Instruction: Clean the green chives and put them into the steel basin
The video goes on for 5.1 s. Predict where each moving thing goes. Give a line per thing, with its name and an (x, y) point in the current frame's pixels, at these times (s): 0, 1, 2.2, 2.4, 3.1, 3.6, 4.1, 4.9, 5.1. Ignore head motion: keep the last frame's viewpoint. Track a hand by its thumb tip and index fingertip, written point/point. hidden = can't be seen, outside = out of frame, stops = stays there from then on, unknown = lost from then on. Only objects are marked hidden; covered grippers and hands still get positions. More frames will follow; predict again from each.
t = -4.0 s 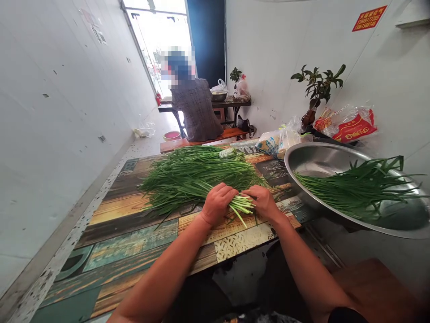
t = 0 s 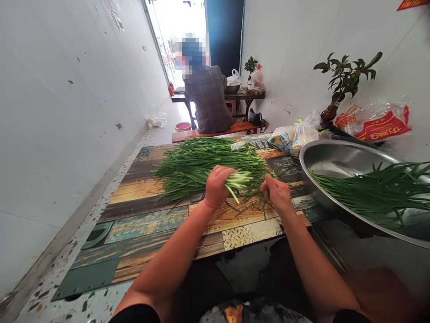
small bunch of green chives: (207, 179) (215, 183) (215, 184) (214, 183) (212, 182) (215, 183) stops
left hand: (236, 176)/(237, 175) (245, 190)/(245, 187) (245, 191)/(246, 188) (245, 190)/(246, 187) (244, 188)/(247, 179) (249, 192)/(249, 188) stops
right hand: (264, 176)/(260, 192) (247, 193)/(248, 198) (264, 167)/(263, 166) (267, 172)/(263, 171) (263, 168)/(262, 171) (255, 185)/(252, 180) (265, 180)/(262, 182) (253, 187)/(251, 188) (258, 180)/(257, 184)

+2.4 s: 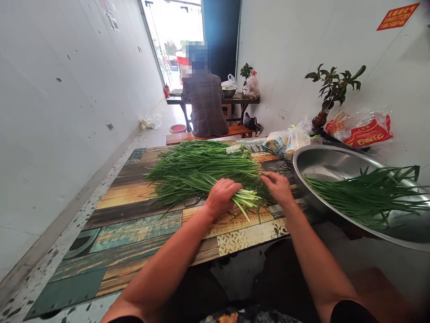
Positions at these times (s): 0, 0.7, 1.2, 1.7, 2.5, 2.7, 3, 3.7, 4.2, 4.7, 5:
right hand: (262, 175)/(259, 174) (258, 172)/(257, 174) (250, 188)/(247, 183) (260, 183)/(257, 185) (248, 190)/(246, 192) (254, 183)/(252, 187) (261, 179)/(264, 188) (265, 178)/(267, 193) (256, 172)/(254, 171) (250, 190)/(248, 190) (249, 193)/(247, 194)

